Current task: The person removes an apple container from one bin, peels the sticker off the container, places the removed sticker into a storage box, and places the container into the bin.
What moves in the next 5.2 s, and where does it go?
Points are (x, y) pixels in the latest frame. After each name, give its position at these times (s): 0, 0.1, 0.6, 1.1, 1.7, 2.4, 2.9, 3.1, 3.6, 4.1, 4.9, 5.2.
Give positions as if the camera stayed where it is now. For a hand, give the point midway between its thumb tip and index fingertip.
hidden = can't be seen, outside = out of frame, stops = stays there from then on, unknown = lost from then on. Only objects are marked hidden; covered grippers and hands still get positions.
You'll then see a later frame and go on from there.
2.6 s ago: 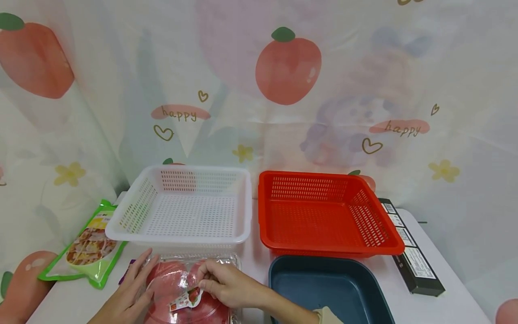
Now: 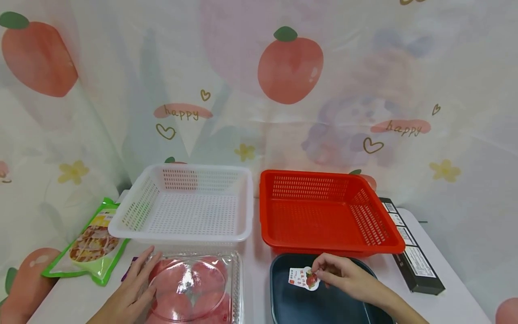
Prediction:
white fruit label sticker: (303, 278) (307, 287) (310, 296) stops
right hand: (323, 273) (325, 280) (325, 291) (324, 294) (320, 294) (320, 292) (320, 288) (322, 288) (317, 277) (275, 269) (240, 274) (238, 275)

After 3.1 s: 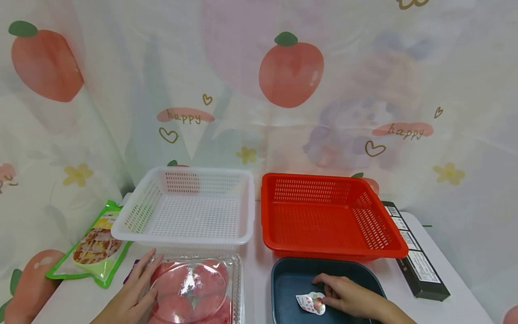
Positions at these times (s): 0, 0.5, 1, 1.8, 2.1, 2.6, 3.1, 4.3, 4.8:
left hand: (175, 267) (175, 267) (175, 267) (169, 267) (166, 266) (160, 270) (159, 271) (154, 290) (154, 284)
right hand: (323, 293) (318, 281) (276, 272) (241, 277) (239, 278) (239, 279) (241, 282) (247, 286) (255, 282)

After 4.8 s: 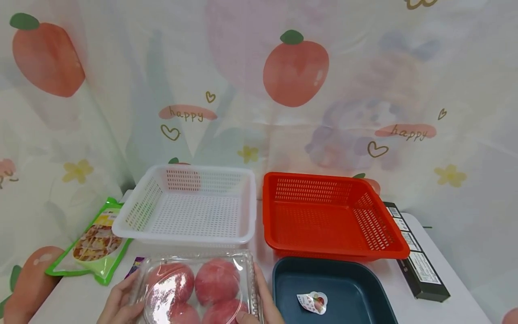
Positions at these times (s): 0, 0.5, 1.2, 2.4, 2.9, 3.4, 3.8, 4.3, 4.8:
clear plastic container of red apples: (196, 301) (202, 282) (200, 243) (199, 196) (202, 201) (199, 202) stops
left hand: (155, 282) (158, 269) (163, 220) (179, 176) (185, 181) (187, 187) (187, 193) stops
right hand: (257, 281) (264, 258) (262, 223) (246, 183) (242, 185) (235, 190) (233, 192) stops

